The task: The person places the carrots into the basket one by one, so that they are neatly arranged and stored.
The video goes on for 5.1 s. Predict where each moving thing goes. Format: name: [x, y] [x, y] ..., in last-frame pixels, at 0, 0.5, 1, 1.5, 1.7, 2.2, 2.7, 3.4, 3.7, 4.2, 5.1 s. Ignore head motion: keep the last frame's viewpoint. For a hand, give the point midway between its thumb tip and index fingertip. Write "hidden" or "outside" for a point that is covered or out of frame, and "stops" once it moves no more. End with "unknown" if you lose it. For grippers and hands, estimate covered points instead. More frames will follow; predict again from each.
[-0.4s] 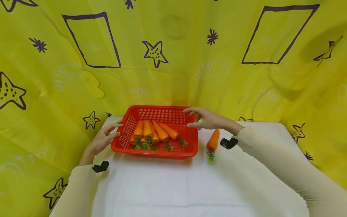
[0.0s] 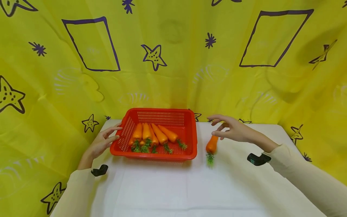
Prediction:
orange toy carrot with green leaves: [213, 143] [213, 143] [213, 143] [213, 143] [213, 143] [211, 142] [212, 142] [214, 141] [217, 138] [222, 138] [217, 136]
right hand: [212, 127] [227, 135] [223, 133] [218, 134] [216, 135] [213, 137] [212, 138] [214, 136] [218, 134] [223, 134] [217, 132]

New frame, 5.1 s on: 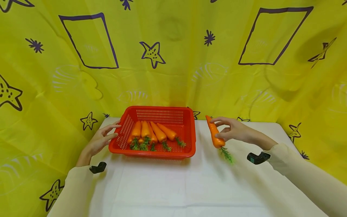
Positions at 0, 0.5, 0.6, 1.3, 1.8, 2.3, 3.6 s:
orange toy carrot with green leaves: [215, 134] [194, 125] [190, 124] [167, 124] [160, 127] [157, 130] [155, 130]
right hand: [216, 130] [194, 121] [189, 120] [164, 121] [157, 123] [153, 126] [153, 126]

